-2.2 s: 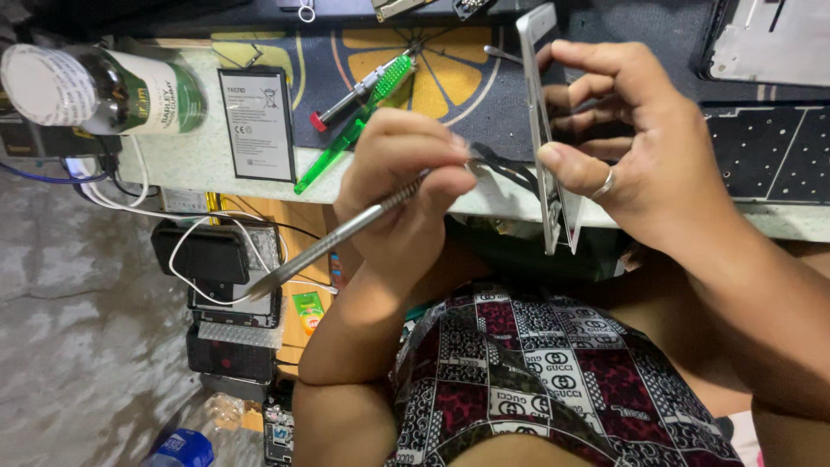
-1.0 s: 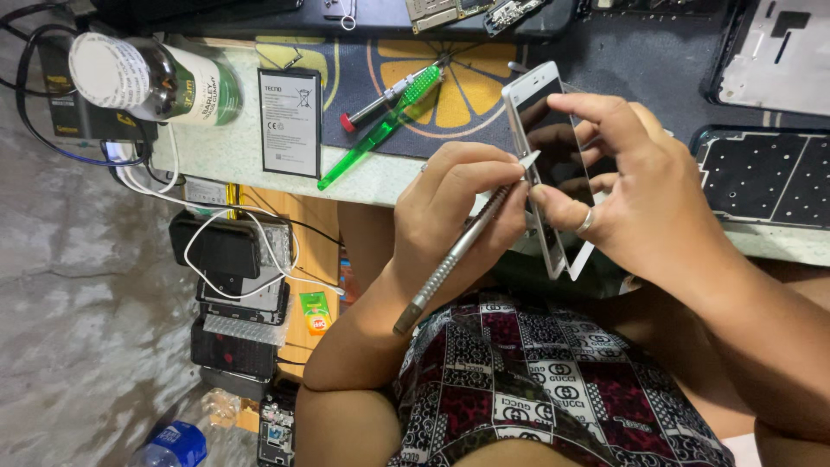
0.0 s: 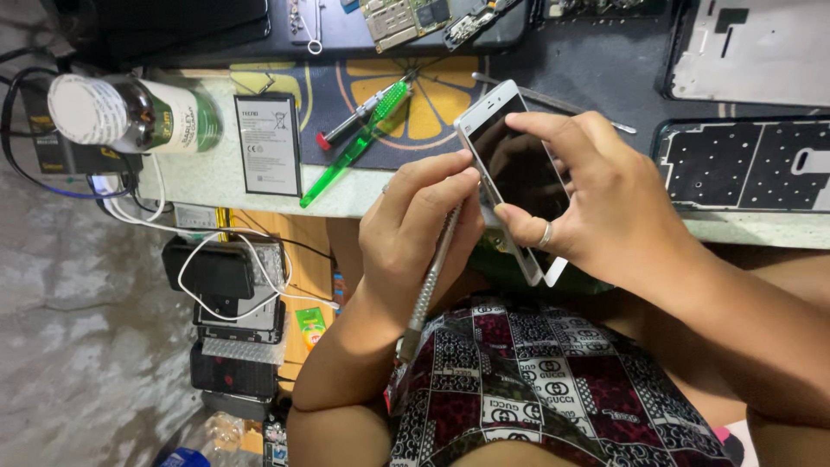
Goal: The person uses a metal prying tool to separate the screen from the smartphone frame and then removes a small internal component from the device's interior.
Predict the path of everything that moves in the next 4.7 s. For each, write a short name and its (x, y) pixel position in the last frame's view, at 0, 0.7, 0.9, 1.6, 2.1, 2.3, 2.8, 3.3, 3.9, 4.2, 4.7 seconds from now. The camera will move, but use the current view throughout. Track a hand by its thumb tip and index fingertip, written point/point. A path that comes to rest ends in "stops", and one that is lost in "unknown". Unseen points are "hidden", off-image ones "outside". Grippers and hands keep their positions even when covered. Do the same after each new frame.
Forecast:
metal prying tool: (436, 266) (400, 206) (402, 218) (403, 213) (408, 230) (421, 244) (406, 256) (434, 257) (393, 233) (393, 233) (378, 205)
white-bordered phone screen: (521, 175) (518, 183) (518, 187) (517, 188) (521, 190) (521, 186) (531, 199) (537, 203) (531, 208) stops
white and silver phone frame: (506, 192) (503, 199) (502, 201) (499, 201) (507, 205) (508, 204) (518, 215) (525, 222) stops
left hand: (476, 187)/(471, 171) (460, 162)/(449, 142) (457, 165)/(445, 148) (456, 157)/(443, 147) (461, 174)/(451, 158) (464, 172)/(454, 159) (466, 197)/(456, 183) (470, 197)/(468, 176) (461, 186)/(449, 173) (460, 183)/(446, 174) (452, 186)/(446, 171)
right hand: (499, 216)/(517, 121) (500, 222)/(518, 132) (498, 222)/(515, 137) (496, 223)/(515, 138) (506, 231)/(516, 137) (498, 218)/(515, 136) (504, 231)/(525, 119) (511, 234)/(532, 115) (508, 227)/(516, 132) stops

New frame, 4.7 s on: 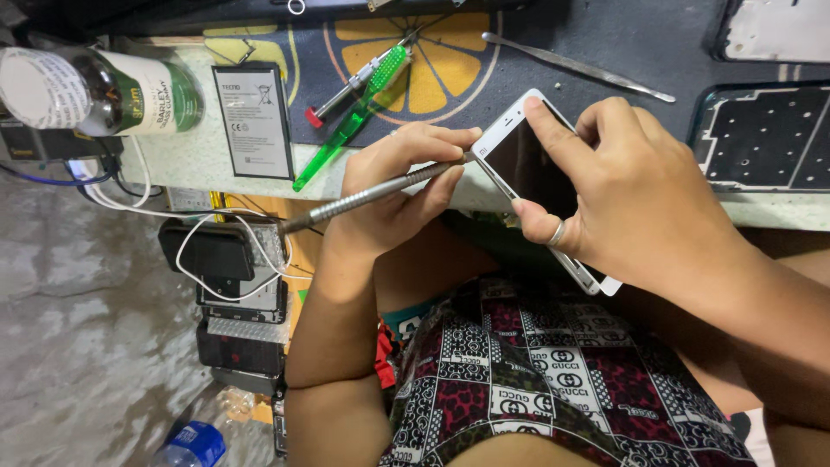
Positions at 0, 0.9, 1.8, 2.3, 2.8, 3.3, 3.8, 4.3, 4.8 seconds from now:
metal prying tool: (376, 193) (398, 220) (394, 214) (397, 215) (386, 207) (386, 209) (380, 186) (375, 191) (362, 195)
white and silver phone frame: (536, 208) (526, 202) (525, 200) (527, 201) (523, 196) (523, 200) (528, 198) (538, 199) (528, 201)
left hand: (459, 168)/(452, 151) (471, 164)/(458, 148) (463, 163)/(447, 154) (473, 160)/(455, 151) (455, 153)/(432, 154) (463, 157)/(441, 149) (468, 152)/(451, 135) (461, 165)/(450, 140) (445, 161)/(440, 139)
right hand: (517, 214)/(532, 105) (511, 217)/(531, 107) (513, 214)/(530, 103) (514, 219)/(534, 109) (507, 212)/(533, 101) (513, 217)/(525, 105) (512, 217)/(532, 98) (520, 220)/(531, 98) (511, 216)/(516, 100)

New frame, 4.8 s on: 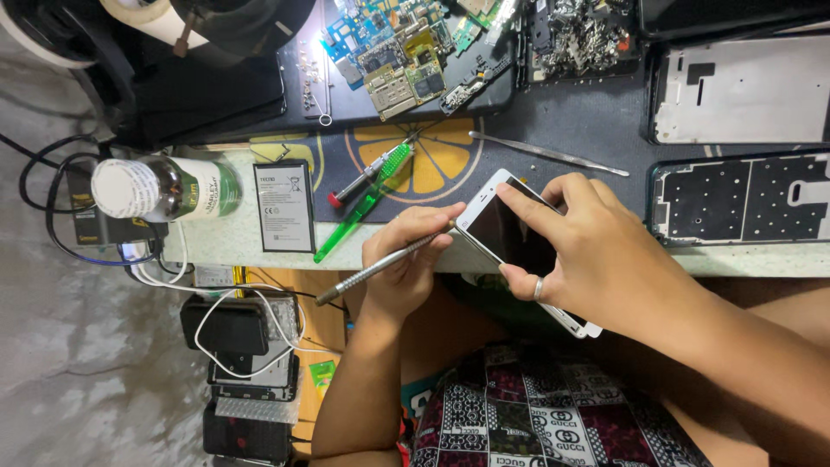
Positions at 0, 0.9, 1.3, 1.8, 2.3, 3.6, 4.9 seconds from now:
metal prying tool: (384, 263) (384, 234) (365, 267) (452, 200) (461, 183) (394, 185) (443, 362)
white-bordered phone screen: (527, 250) (527, 250) (530, 253) (532, 240) (538, 239) (553, 193) (601, 200)
white and silver phone frame: (519, 265) (518, 268) (515, 269) (513, 250) (513, 243) (482, 244) (476, 232)
left hand: (450, 235)/(446, 218) (447, 226)/(445, 213) (423, 232)/(432, 224) (499, 234)/(496, 218) (498, 226)/(497, 215) (442, 215)/(440, 225) (489, 294)/(471, 305)
right hand: (506, 278)/(503, 189) (512, 286)/(499, 200) (509, 270)/(506, 186) (514, 245)/(513, 166) (526, 230)/(519, 165) (570, 189)/(547, 134) (568, 241)/(627, 142)

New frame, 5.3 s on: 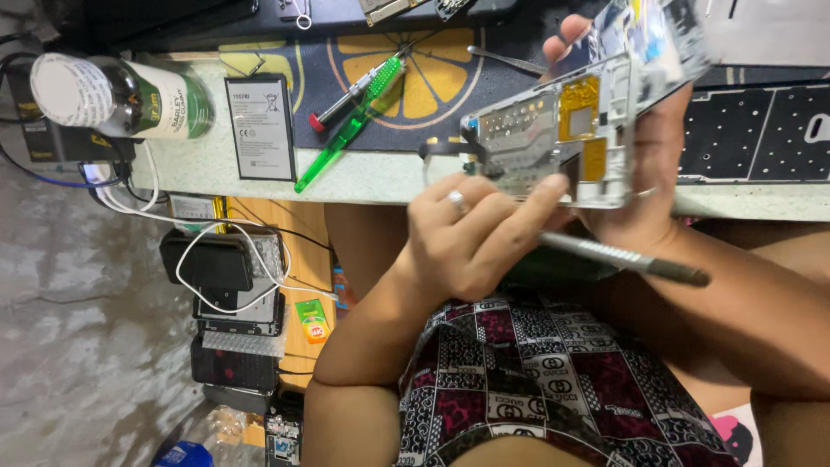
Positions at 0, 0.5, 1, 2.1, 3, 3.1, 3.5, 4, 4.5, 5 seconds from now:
metal prying tool: (597, 252) (386, 131) (501, 148) (550, 206) (525, 163) (521, 160) (476, 112) (481, 98) (490, 142) (490, 158)
white-bordered phone screen: (648, 45) (647, 40) (646, 47) (636, 50) outside outside outside outside outside outside
white and silver phone frame: (551, 136) (569, 138) (570, 146) (656, 69) (767, 11) (767, 7) outside outside outside outside
left hand: (553, 212)/(553, 179) (427, 155)/(405, 148) (482, 173)/(481, 136) (575, 181)/(517, 149) (589, 142)/(512, 110) (591, 137)/(510, 108) (583, 120)/(494, 94) (582, 97)/(485, 94) (576, 97)/(480, 96) (579, 90)/(487, 92)
right hand: (664, 139)/(628, 29) (693, 115)/(615, 55) (687, 93)/(608, 42) (704, 53)/outside outside (709, 8)/outside (646, 26)/outside (601, 48)/(623, 29) (576, 36)/(576, 36) (552, 45)/(571, 17)

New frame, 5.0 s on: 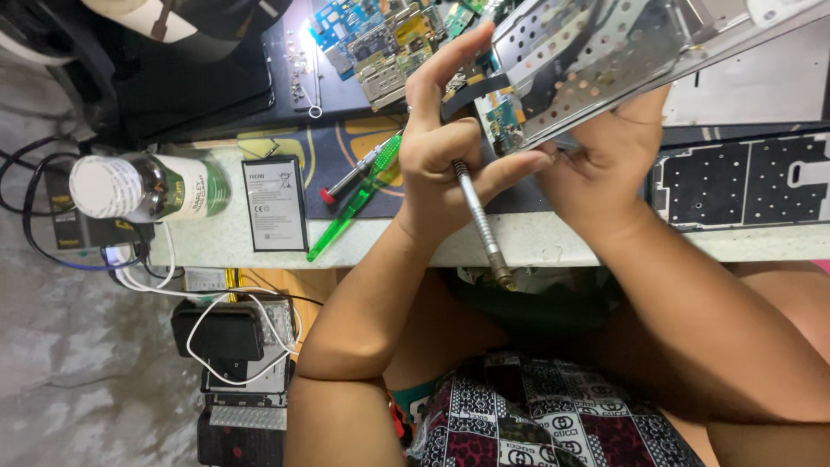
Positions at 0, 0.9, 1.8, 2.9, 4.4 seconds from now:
metal prying tool: (479, 218) (488, 219) (496, 219) (483, 227) (424, 277)
white-bordered phone screen: (622, 65) (612, 77) (614, 77) (615, 88) (583, 189)
white and silver phone frame: (642, 45) (629, 59) (635, 59) (638, 69) (535, 148)
left hand: (547, 161)/(471, 164) (551, 170)/(479, 170) (551, 166)/(492, 161) (551, 171)/(484, 169) (479, 238)/(425, 238)
right hand: (523, 125)/(534, 105) (569, 80)/(578, 71) (535, 103)/(548, 85) (528, 106)/(540, 108) (504, 251)/(509, 211)

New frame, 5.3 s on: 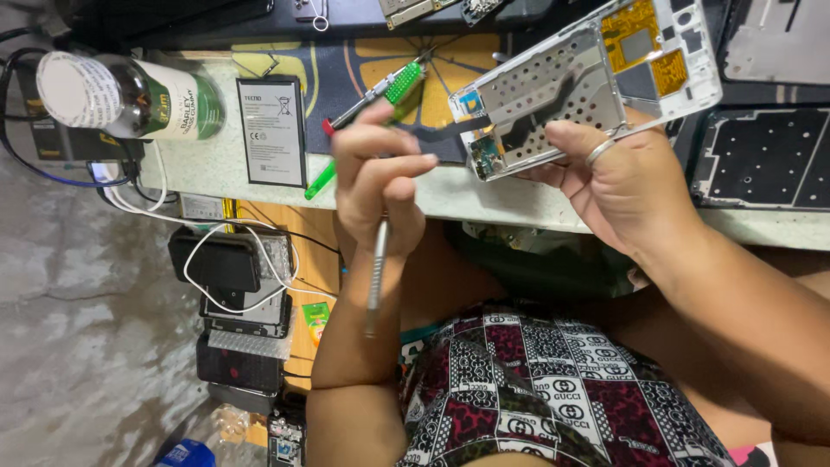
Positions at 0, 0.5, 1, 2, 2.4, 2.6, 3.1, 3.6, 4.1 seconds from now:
metal prying tool: (377, 266) (465, 233) (463, 222) (469, 230) (470, 223) (468, 221) (483, 222) (490, 213) (496, 207)
white and silver phone frame: (586, 84) (580, 91) (581, 95) (580, 96) (578, 101) (577, 101) (581, 100) (580, 97) (583, 93)
left hand: (412, 185)/(429, 158) (482, 141)/(475, 118) (479, 134)/(472, 121) (468, 145)/(469, 126) (470, 141)/(463, 128) (471, 140)/(460, 132) (466, 154)/(478, 135) (460, 155)/(490, 126) (467, 135)/(482, 118)

